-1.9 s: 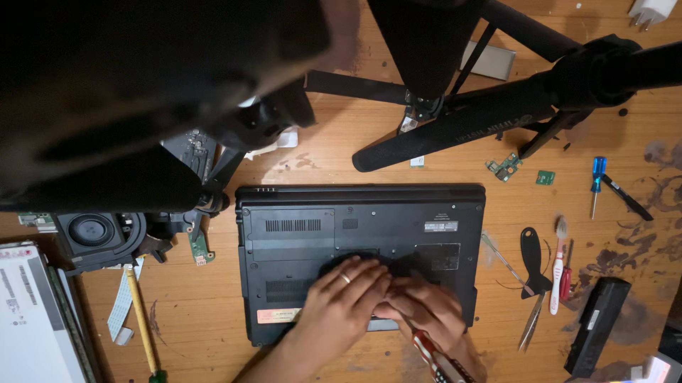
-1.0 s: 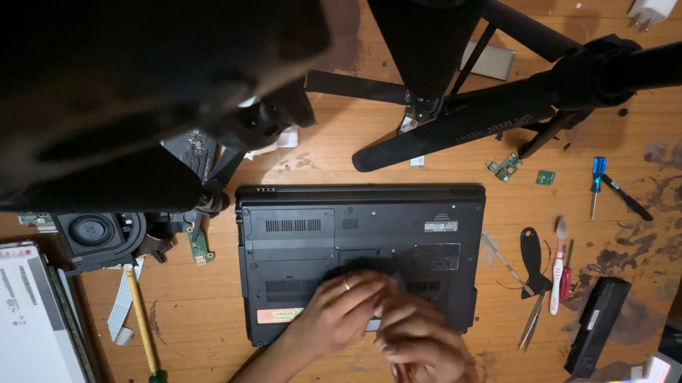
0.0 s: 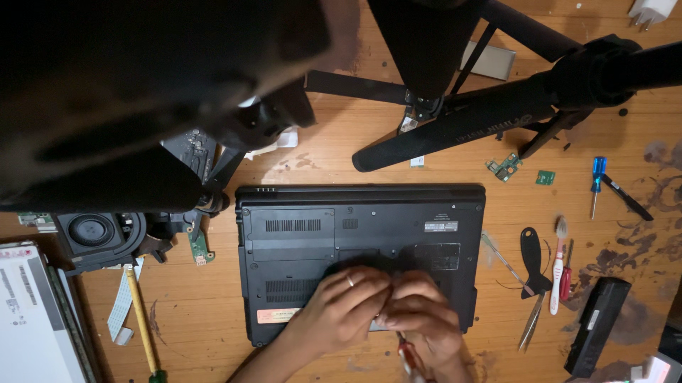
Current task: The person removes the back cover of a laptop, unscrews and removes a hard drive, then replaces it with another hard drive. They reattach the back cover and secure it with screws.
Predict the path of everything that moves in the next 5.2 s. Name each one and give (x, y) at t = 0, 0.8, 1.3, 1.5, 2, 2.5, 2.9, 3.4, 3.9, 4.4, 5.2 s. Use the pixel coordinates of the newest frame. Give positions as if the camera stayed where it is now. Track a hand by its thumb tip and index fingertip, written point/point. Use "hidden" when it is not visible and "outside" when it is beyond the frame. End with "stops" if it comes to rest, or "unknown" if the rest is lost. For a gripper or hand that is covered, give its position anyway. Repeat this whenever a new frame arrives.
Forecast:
stars-and-stripes screwdriver: (406, 349) (416, 351) (419, 340) (421, 349) (412, 356) (416, 344) (417, 346) (414, 351) (417, 353) (431, 351) (411, 355)
left hand: (379, 304)/(380, 296) (380, 299)/(385, 296) (382, 291)/(388, 294) (383, 300)/(378, 298) (381, 301)/(378, 293) (383, 298)/(384, 293) (390, 298)/(387, 292) (395, 304)/(381, 297) (380, 299)/(382, 295) (384, 303)/(386, 293) (389, 308)/(382, 294)
right hand: (381, 342)/(381, 322) (391, 330)/(400, 295) (393, 327)/(391, 309) (383, 334)/(400, 311) (398, 330)/(411, 306) (397, 317)/(398, 312) (403, 331)/(398, 314) (384, 333)/(389, 320) (380, 346)/(393, 320) (388, 334)/(394, 318) (382, 330)/(390, 316)

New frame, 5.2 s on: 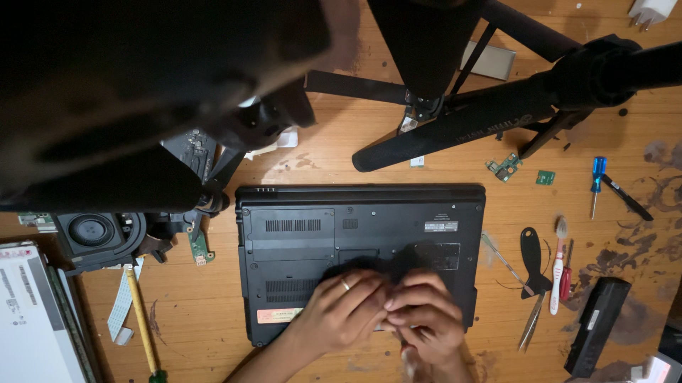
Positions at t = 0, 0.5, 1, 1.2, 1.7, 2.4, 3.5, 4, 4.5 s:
stars-and-stripes screwdriver: (410, 355) (405, 354) (407, 349) (405, 348) (396, 345) (405, 346) (414, 350) (442, 345) (467, 358)
left hand: (389, 307)/(382, 294) (381, 305)/(380, 293) (379, 295)/(376, 291) (376, 294)/(376, 290) (373, 293)/(378, 286) (380, 301)/(375, 290) (376, 298)/(377, 291) (354, 284)/(352, 279) (245, 245)/(241, 235)
right hand: (382, 330)/(390, 316) (375, 330)/(379, 313) (371, 318)/(380, 306) (371, 319)/(379, 306) (377, 312)/(376, 305) (374, 315)/(382, 304) (373, 321)/(383, 303) (403, 324)/(394, 302) (410, 322)/(402, 306)

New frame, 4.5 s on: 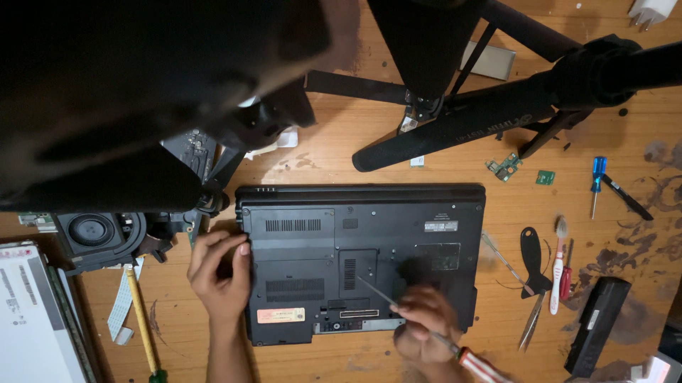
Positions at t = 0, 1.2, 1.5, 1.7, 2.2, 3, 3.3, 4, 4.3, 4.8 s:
stars-and-stripes screwdriver: (467, 359) (538, 363) (473, 332) (458, 323) (446, 325) (486, 323) (485, 308) (497, 291) (471, 306) (440, 319)
left hand: (244, 245)/(241, 236) (242, 242)/(240, 234) (242, 241)/(241, 233) (241, 241)/(240, 233) (244, 241)/(242, 233) (370, 223)/(371, 220) (369, 223)/(369, 219) (371, 226)/(370, 221) (379, 250)/(389, 253) (409, 277)/(405, 272)
right hand: (410, 323)/(402, 306) (495, 348)/(477, 327) (429, 285)/(423, 288) (424, 285)/(415, 288) (422, 284)/(404, 271) (432, 283)/(436, 277) (433, 273)/(432, 269) (440, 271)/(439, 267) (423, 273)/(421, 273) (406, 275)/(407, 273)

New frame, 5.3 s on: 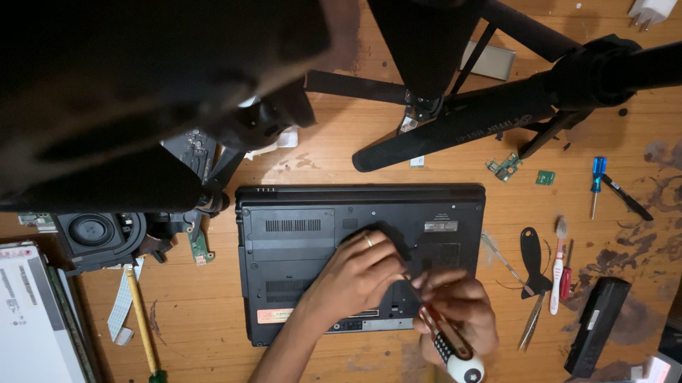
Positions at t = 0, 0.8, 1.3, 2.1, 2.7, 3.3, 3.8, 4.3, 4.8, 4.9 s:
stars-and-stripes screwdriver: (429, 316) (439, 319) (443, 322) (443, 320) (452, 314) (456, 310) (481, 304) (464, 315) (458, 321) (476, 330)
left hand: (407, 273)/(400, 274) (412, 280)/(403, 281) (400, 275)/(408, 283) (412, 278)/(409, 279) (415, 277)/(406, 276) (417, 291)/(394, 277) (388, 274)/(398, 261) (405, 279)/(407, 272) (407, 279)/(410, 273) (413, 285)/(413, 270)
right hand: (413, 325)/(433, 307) (406, 302)/(416, 289) (413, 312)/(423, 296) (420, 301)/(417, 293) (426, 301)/(427, 294) (436, 276)/(434, 275) (494, 284)/(455, 267) (443, 293)/(436, 289) (440, 306)/(438, 295) (444, 322)/(435, 311)

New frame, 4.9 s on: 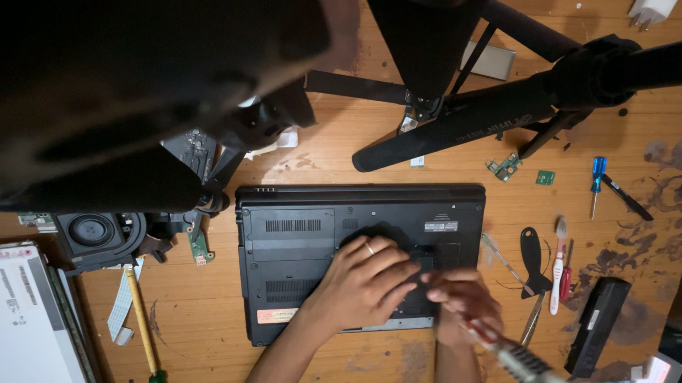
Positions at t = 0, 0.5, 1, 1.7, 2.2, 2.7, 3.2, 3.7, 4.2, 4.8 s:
stars-and-stripes screwdriver: (478, 329) (496, 281) (494, 282) (494, 282) (494, 282) (494, 282) (494, 282) (493, 268) (514, 281) (514, 281)
thin metal pry tool: (506, 263) (506, 263) (513, 264) (455, 285) (453, 284) (451, 282) (493, 288) (527, 293) (492, 259) (495, 265)
left hand: (414, 285)/(414, 270) (416, 286)/(414, 263) (391, 247)/(390, 241) (385, 240)/(386, 230) (382, 243)/(387, 229) (382, 243)/(387, 231) (374, 248)/(385, 229) (380, 243)/(387, 230) stops
right hand: (446, 322)/(436, 311) (500, 311)/(503, 301) (537, 277)/(538, 276) (417, 270)/(422, 265) (391, 266)/(399, 265) (409, 262)/(415, 260) (397, 265)/(396, 258) (526, 283)/(505, 291) (480, 264)/(478, 259) (479, 267)/(481, 252)

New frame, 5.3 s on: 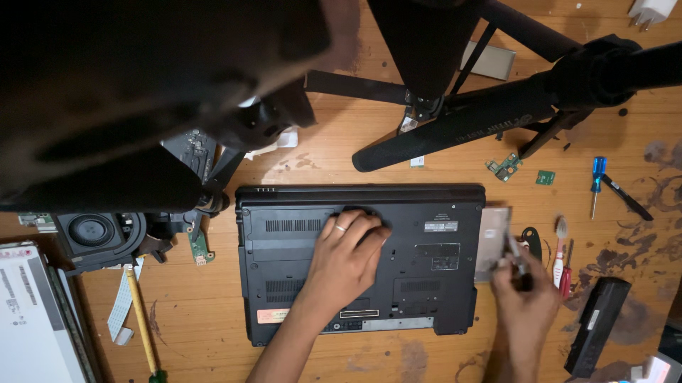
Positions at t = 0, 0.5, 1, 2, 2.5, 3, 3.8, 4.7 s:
thin metal pry tool: (516, 253) (532, 252) (537, 254) (474, 364) (490, 314) (482, 313) stops
laptop optical drive: (492, 244) (502, 245) (502, 245) (442, 294) (445, 258) (438, 255) stops
left hand: (381, 246)/(386, 233) (381, 245)/(387, 233) (379, 245)/(384, 234) (386, 269)/(387, 218) (389, 258)/(392, 221) (385, 259)/(392, 228) stops
right hand: (507, 266)/(517, 247) (518, 259)/(533, 243) (522, 257)/(538, 251) (484, 348)/(489, 344) (484, 286)/(491, 275) (464, 287)/(477, 272) stops

